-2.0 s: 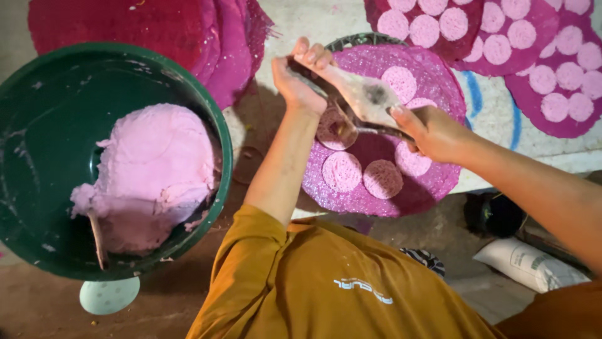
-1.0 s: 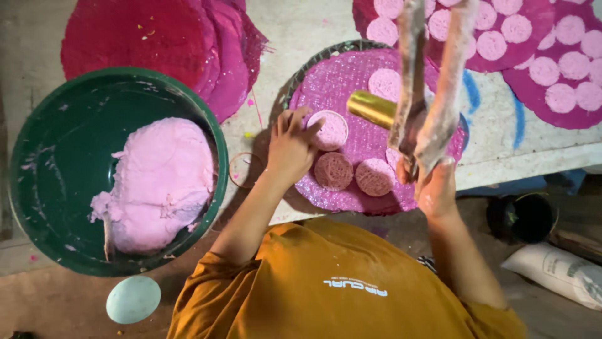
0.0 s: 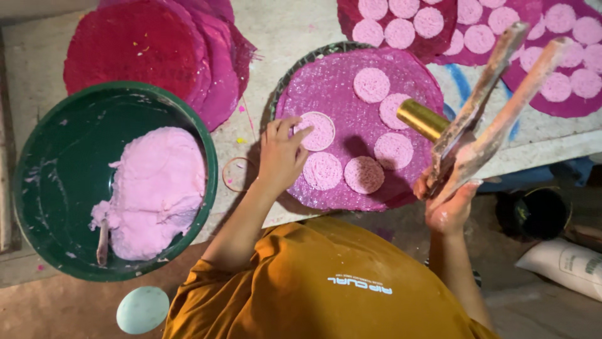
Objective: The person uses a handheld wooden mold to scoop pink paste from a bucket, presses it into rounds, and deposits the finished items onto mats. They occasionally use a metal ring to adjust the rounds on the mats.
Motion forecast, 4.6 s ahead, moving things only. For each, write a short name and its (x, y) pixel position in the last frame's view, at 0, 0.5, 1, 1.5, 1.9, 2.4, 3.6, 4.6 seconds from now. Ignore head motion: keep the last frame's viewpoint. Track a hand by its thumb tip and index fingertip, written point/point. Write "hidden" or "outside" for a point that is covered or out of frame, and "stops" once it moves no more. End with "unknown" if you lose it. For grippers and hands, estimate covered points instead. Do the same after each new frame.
wooden dough press with brass nozzle: (466, 141) (490, 149) (502, 164) (295, 249) (230, 337) (51, 288) outside outside
white shaping ring: (315, 131) (318, 126) (353, 121) (351, 127) stops
long wooden-handled spatula: (103, 242) (103, 242) (103, 242) (103, 242) (103, 242) (103, 242) (45, 179) (82, 206)
left hand: (305, 149)/(312, 127) (332, 146)/(315, 104) (358, 153)/(356, 132) (326, 260)/(329, 240) (223, 316)/(231, 300) (55, 309)/(83, 287) (20, 274)/(10, 245) (21, 251)/(9, 227)
right hand: (485, 186)/(440, 158) (506, 200)/(456, 179) (511, 213)/(466, 180) (349, 263)/(344, 214) outside/(248, 304) (128, 202)/(119, 200) (49, 196)/(3, 184) (69, 227)/(28, 209)

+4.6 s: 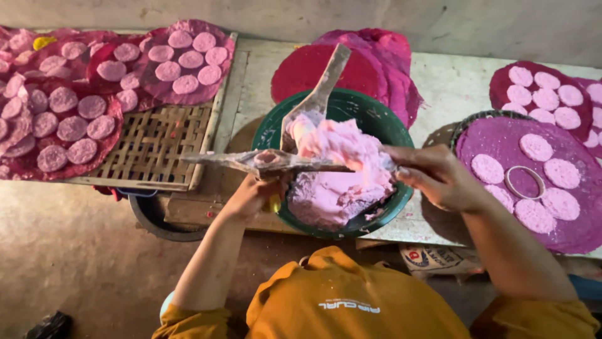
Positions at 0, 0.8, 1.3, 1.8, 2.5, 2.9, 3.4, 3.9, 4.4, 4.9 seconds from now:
wooden dough press with brass nozzle: (282, 151) (255, 133) (313, 177) (287, 141) (323, 160) (300, 169) (308, 171) (300, 164) (283, 137) (280, 114)
long wooden-handled spatula: (390, 165) (377, 182) (398, 176) (344, 195) (410, 173) (412, 182) (409, 182) (400, 183) (337, 201) (335, 190)
left hand: (286, 187)/(288, 166) (275, 162)/(265, 137) (328, 186)/(325, 163) (307, 153)/(281, 115) (323, 165)/(313, 127) (321, 187)/(316, 174) (326, 188)/(317, 148) (313, 179)/(304, 143) (299, 146)/(280, 113) (289, 139)/(270, 106)
right hand: (395, 173)/(380, 150) (380, 185)/(366, 171) (368, 189)/(353, 177) (358, 204)/(347, 184) (388, 177)/(380, 171) (384, 191)/(374, 181) (374, 193)/(369, 183) (361, 190)/(359, 179) (356, 206)/(341, 188) (349, 207)/(338, 187)

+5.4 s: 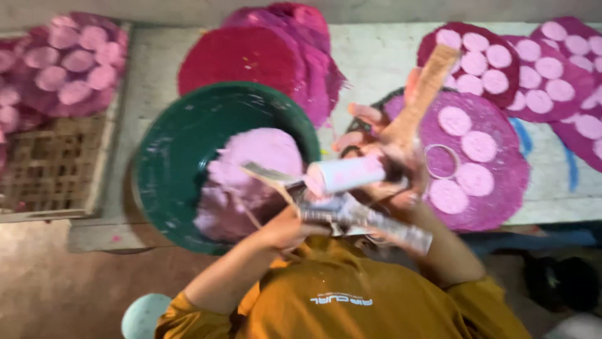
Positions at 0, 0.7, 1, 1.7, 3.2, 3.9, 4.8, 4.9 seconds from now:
wooden dough press with brass nozzle: (357, 184) (509, 180) (556, 143) (501, 150) (485, 140) (480, 143) (597, 171) (600, 173)
white shaping ring: (440, 161) (440, 161) (440, 161) (440, 161) (440, 161) (440, 161) (464, 168) (464, 168)
left hand: (333, 226)/(344, 203) (507, 203)/(508, 191) (494, 125)/(528, 73) (427, 113)/(439, 103) (413, 102)/(434, 101) (429, 128)/(432, 127) (448, 183)/(463, 158) (451, 185)/(464, 150)
right hand: (406, 160)/(393, 101) (576, 211)/(536, 172) outside/(552, 196) (550, 154)/(519, 185) (521, 150)/(533, 183) (529, 157)/(516, 178) outside/(560, 188) outside/(571, 194)

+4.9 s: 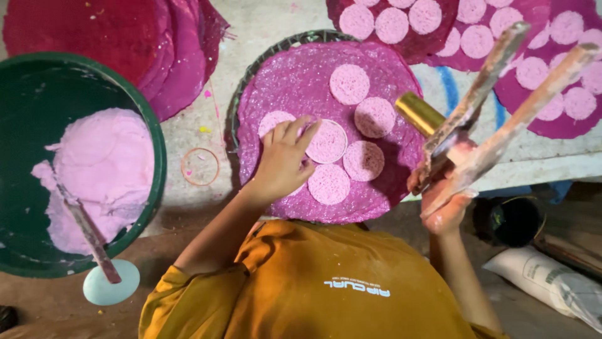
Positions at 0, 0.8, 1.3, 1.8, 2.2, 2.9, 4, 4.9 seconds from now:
wooden dough press with brass nozzle: (466, 141) (478, 146) (372, 110) (304, 75) (319, 73) (321, 69) (383, 41) (435, 98)
white shaping ring: (325, 141) (315, 108) (308, 103) stops
left hand: (310, 163)/(320, 120) (314, 140)/(309, 74) (284, 58)/(306, 36) (210, 31)/(233, 37) (244, 41)/(257, 46) (244, 26)/(255, 36) (297, 116)/(306, 95) (313, 121)/(323, 101)
right hand: (478, 200)/(439, 164) (486, 205)/(446, 166) (410, 151)/(382, 156) (340, 83)/(360, 116) (351, 84)/(375, 103) (348, 75)/(370, 96) (412, 77)/(391, 102) (451, 150)/(411, 142)

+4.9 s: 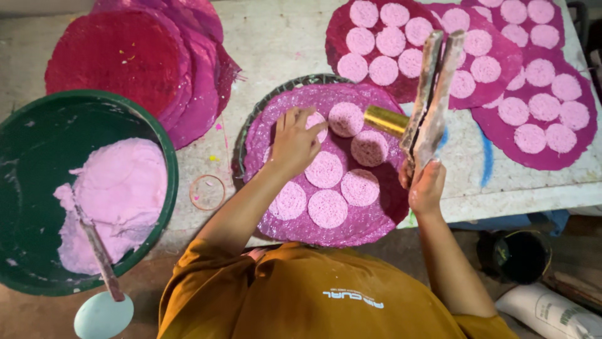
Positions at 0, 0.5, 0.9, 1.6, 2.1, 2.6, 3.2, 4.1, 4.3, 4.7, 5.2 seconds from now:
wooden dough press with brass nozzle: (423, 118) (433, 127) (348, 79) (211, 127) (211, 127) (211, 127) (211, 127) (211, 127) (211, 127) (211, 127) (231, 106)
white shaping ring: (309, 128) (307, 131) (219, 160) (218, 218) (231, 220) (231, 220) (231, 220) (231, 220) (244, 223) (258, 207) (302, 206)
translucent purple round mat: (329, 165) (329, 165) (329, 165) (329, 165) (341, 169) (407, 177) (514, 183) (483, 171) stops
magenta round mat: hidden hidden hidden hidden hidden (299, 178) (299, 178) (344, 188) (338, 183) stops
left hand: (316, 143)/(324, 125) (324, 144)/(305, 100) (245, 174)/(193, 135) (240, 212)/(231, 196) (276, 204)/(269, 202) (322, 164)/(315, 166) (434, 133)/(431, 122) (280, 208)/(261, 195) (265, 221)/(255, 210) (274, 225)/(270, 224) (291, 232)/(296, 223)
right hand: (443, 164)/(407, 160) (447, 170)/(410, 169) (373, 129)/(359, 135) (267, 118)/(263, 106) (400, 125)/(404, 122) (475, 135)/(477, 135) (575, 181)/(577, 176) (412, 177)/(421, 153) (422, 165)/(442, 142) (366, 148)/(368, 131) (260, 125)/(263, 119)

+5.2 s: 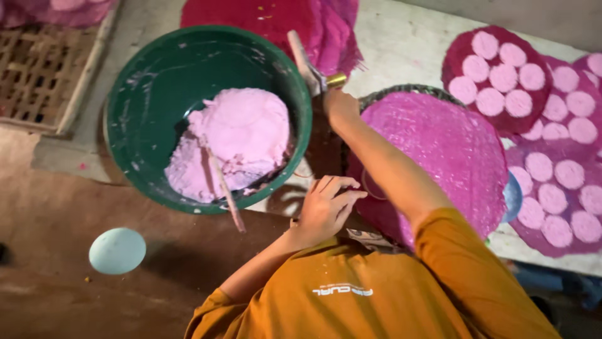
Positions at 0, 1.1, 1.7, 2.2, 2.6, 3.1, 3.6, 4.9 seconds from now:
wooden dough press with brass nozzle: (312, 75) (410, 311) (276, 193) (209, 143) (180, 127) (187, 122) (186, 116) (214, 127)
white shaping ring: (378, 181) (411, 161) (411, 161) (411, 161) (411, 161) (411, 161) (411, 161) hidden
long wooden-handled spatula: (224, 186) (224, 186) (224, 186) (224, 186) (224, 186) (249, 122) (268, 155) (222, 83)
left hand: (350, 204)/(362, 196) (379, 284)/(384, 264) (257, 220)/(277, 206) (224, 189)/(227, 137) (180, 130)/(161, 98) (183, 110)/(161, 90) (195, 108)/(159, 84) (236, 136)/(215, 94)
right hand: (332, 103)/(335, 99) (467, 308)/(445, 270) (355, 108)/(340, 111) (291, 129)/(251, 142) (278, 147)/(279, 132) (291, 144)/(271, 128) (311, 170)/(289, 165) (271, 128)/(260, 114)

